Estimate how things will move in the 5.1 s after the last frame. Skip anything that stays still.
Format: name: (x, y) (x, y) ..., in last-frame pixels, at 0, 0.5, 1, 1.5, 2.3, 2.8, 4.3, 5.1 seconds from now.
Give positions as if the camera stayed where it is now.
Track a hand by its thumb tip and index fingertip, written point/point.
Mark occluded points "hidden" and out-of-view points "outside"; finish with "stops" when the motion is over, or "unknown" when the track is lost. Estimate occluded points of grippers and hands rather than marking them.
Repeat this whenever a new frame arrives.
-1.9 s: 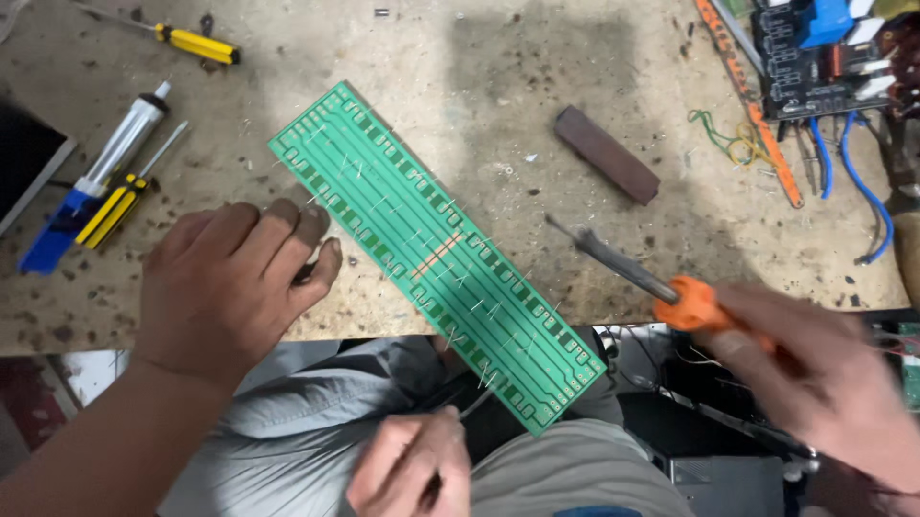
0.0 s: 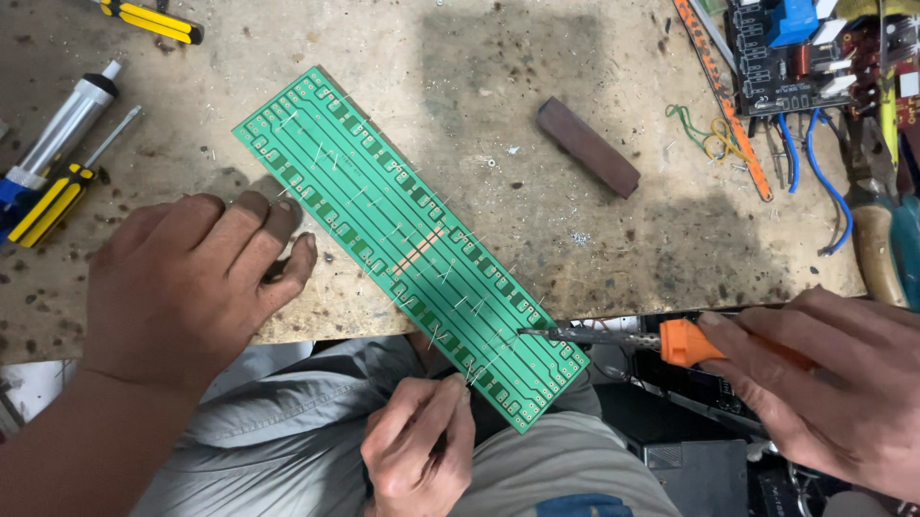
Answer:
orange-handled soldering iron: (684, 342) (685, 340) (685, 340) (683, 340) (700, 332) (698, 333) (697, 335) (687, 334)
thin solder wire: (482, 366) (482, 365) (483, 362) (486, 361) (506, 350) (508, 345) (503, 335) (510, 326)
left hand: (171, 213)/(164, 233) (182, 219)/(186, 239) (184, 224)/(193, 251) (168, 221)/(188, 245) (486, 376)/(497, 367) (492, 369)/(501, 362) (482, 366)/(491, 347) (487, 354)/(494, 337)
right hand: (728, 378)/(708, 321) (719, 376)/(706, 322) (730, 377)/(706, 320) (724, 379)/(706, 320) (733, 367)/(726, 315) (739, 372)/(729, 318) (740, 368)/(735, 321) (725, 374)/(720, 325)

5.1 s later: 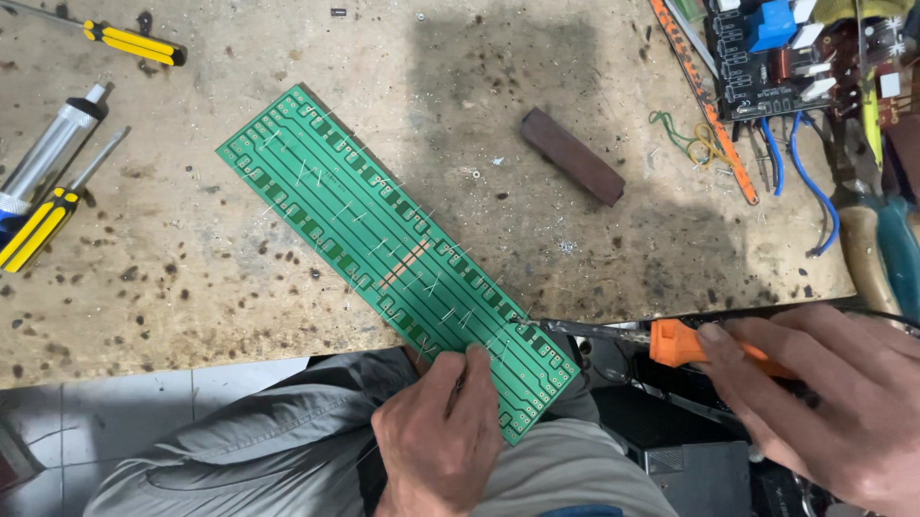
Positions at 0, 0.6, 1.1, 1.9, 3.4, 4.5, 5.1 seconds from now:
orange-handled soldering iron: (674, 342) (671, 349) (671, 348) (653, 351) (652, 350) (644, 360) (645, 360)
thin solder wire: (497, 337) (499, 332) (502, 332) (462, 366) (473, 357) (481, 346) (483, 348)
left hand: (474, 367)/(482, 349) (472, 359)/(482, 354) (474, 357)/(486, 350) (438, 393)/(442, 379) (462, 388)/(465, 371) (466, 371)/(475, 356) (470, 374)/(478, 355)
right hand: (713, 381)/(706, 333) (723, 377)/(709, 346) (708, 371)/(710, 341) (684, 376)/(685, 331) (693, 380)/(680, 335) (709, 393)/(679, 360) (699, 378)/(683, 338)

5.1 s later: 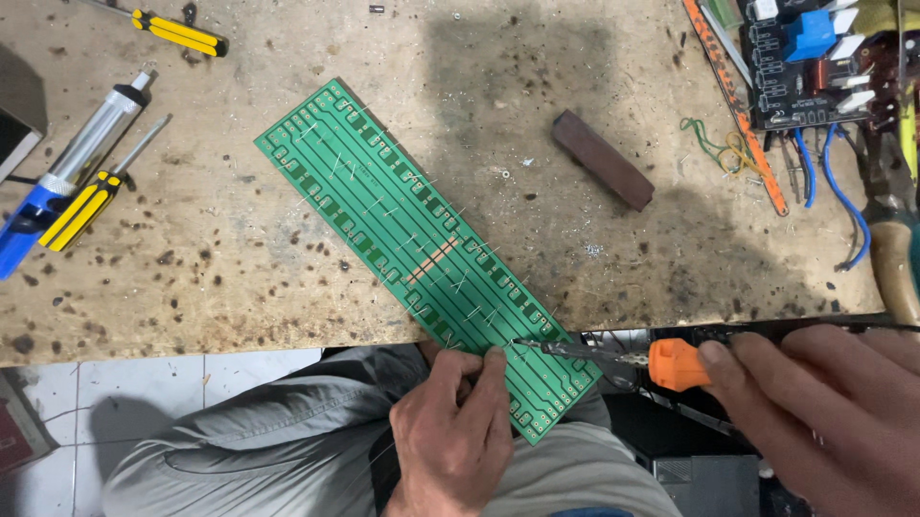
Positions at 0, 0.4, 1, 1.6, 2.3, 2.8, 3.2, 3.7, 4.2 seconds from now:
orange-handled soldering iron: (674, 365) (694, 356) (662, 374) (652, 375) (640, 391) (686, 368) (685, 351) (683, 351) (677, 351)
thin solder wire: (509, 346) (501, 354) (487, 367) (481, 366) (483, 366) (468, 376) (456, 384) (472, 367) (492, 363)
left hand: (495, 371)/(503, 353) (482, 379)/(490, 355) (457, 393)/(475, 370) (469, 380)/(465, 359) (472, 377)/(474, 368) (440, 375)/(442, 363) (431, 388)/(438, 370) (456, 378)/(460, 363) (480, 377)/(474, 356)
right hand: (729, 386)/(715, 345) (734, 377)/(736, 340) (708, 393)/(701, 362) (723, 394)/(690, 352) (680, 386)/(692, 380) (765, 414)/(727, 360) (724, 374)/(722, 330) stops

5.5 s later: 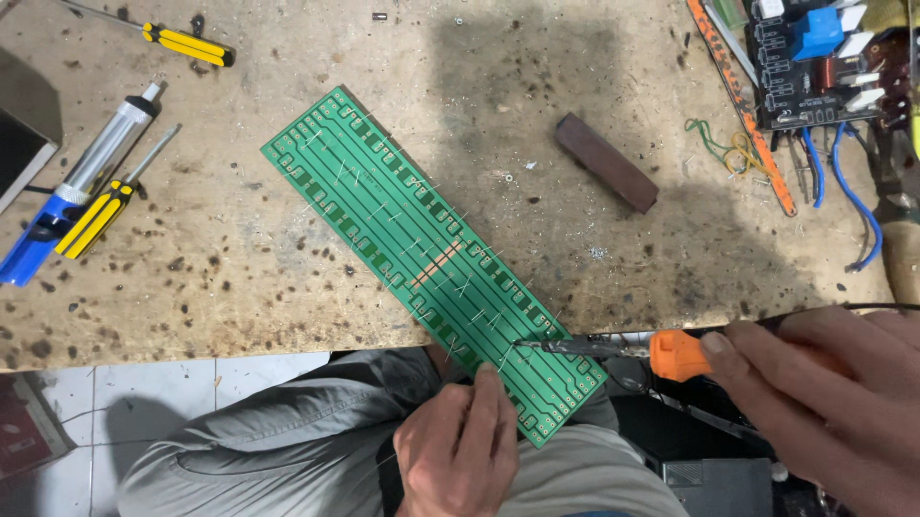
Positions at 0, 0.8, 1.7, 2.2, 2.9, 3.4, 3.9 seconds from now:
orange-handled soldering iron: (676, 355) (662, 351) (671, 351) (671, 344) (673, 368) (644, 372) (637, 372)
thin solder wire: (505, 358) (500, 364) (460, 393) (441, 393) (456, 392) stops
left hand: (497, 382)/(493, 368) (490, 380)/(488, 373) (449, 397)/(443, 389) (422, 411)/(424, 390) (437, 405)/(438, 398) stops
right hand: (763, 404)/(716, 341) (760, 443)/(698, 342) (714, 372)/(709, 338) (715, 374)/(711, 331) (711, 394)/(710, 347) (676, 382)/(673, 353) (669, 386)/(668, 356)

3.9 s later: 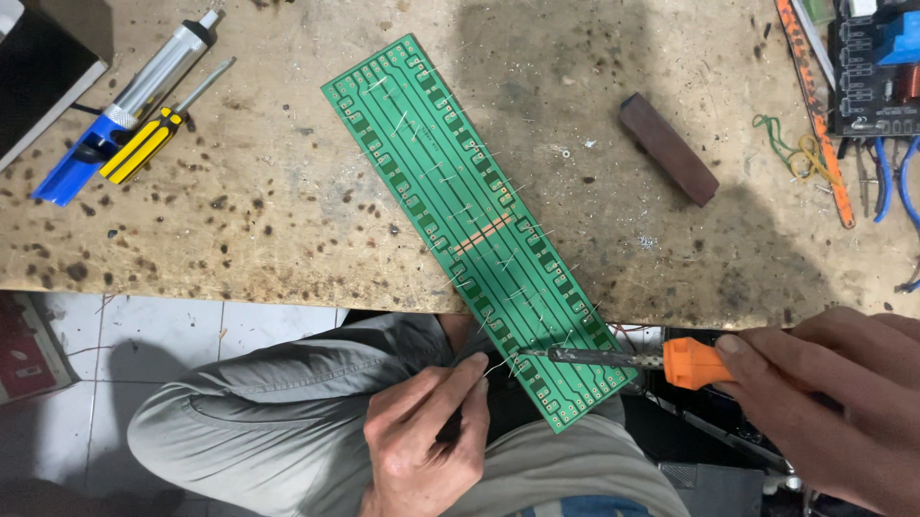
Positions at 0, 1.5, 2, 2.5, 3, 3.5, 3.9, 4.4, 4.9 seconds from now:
orange-handled soldering iron: (689, 362) (699, 368) (699, 368) (700, 367) (698, 375) (735, 362) (735, 359) (726, 361) (725, 358)
thin solder wire: (497, 366) (520, 365) (524, 363) (526, 363) (510, 363) (492, 363) (552, 353) stops
left hand: (476, 371)/(482, 361) (500, 379)/(510, 363) (503, 379)/(518, 350) (507, 375)/(524, 344) (492, 371)/(506, 350) (476, 370)/(468, 357) (534, 365)/(526, 345) stops
right hand: (722, 379)/(727, 349) (733, 385)/(736, 347) (735, 386)/(739, 353) (745, 381)/(737, 351) (780, 404)/(739, 358) (777, 394)/(784, 351) (778, 386)/(784, 342) (777, 383)/(772, 343) (788, 392)/(772, 344)

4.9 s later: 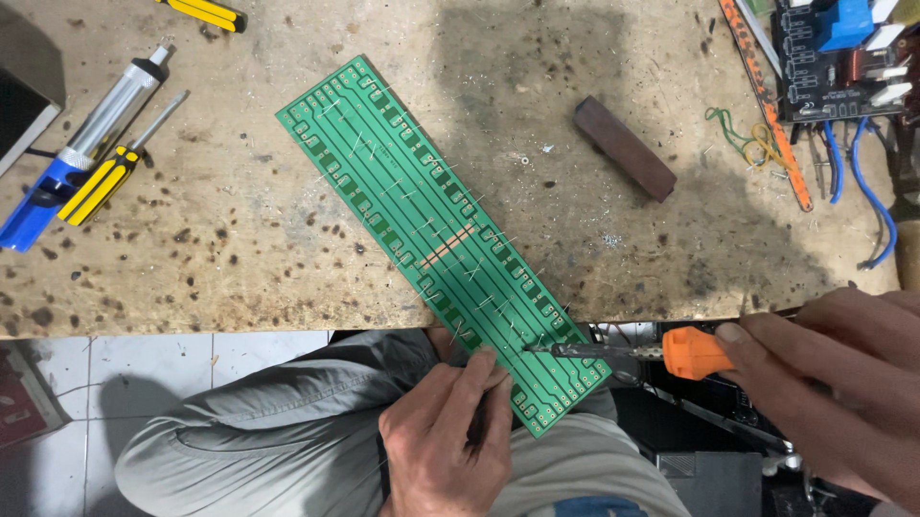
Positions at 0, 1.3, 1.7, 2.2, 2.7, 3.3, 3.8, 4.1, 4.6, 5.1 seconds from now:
orange-handled soldering iron: (687, 352) (697, 351) (692, 351) (641, 281) (626, 354) (658, 316) (702, 353) (699, 353) (698, 351) (690, 378)
thin solder wire: (516, 360) (514, 361) (513, 360) hidden hidden hidden (425, 353) stops
left hand: (502, 372)/(490, 352) (499, 374)/(485, 356) (499, 374)/(485, 356) (523, 412)/(490, 398) (612, 427)/(593, 425) (445, 412)/(478, 417) (398, 381)/(395, 376) stops
right hand: (748, 380)/(728, 335) (744, 376)/(737, 333) (767, 371)/(733, 328) (658, 338)/(656, 299) (607, 415)/(600, 406) (670, 365)/(658, 313) (753, 388)/(709, 312) (737, 382)/(709, 314) (740, 386)/(708, 315) (777, 377)/(716, 348)

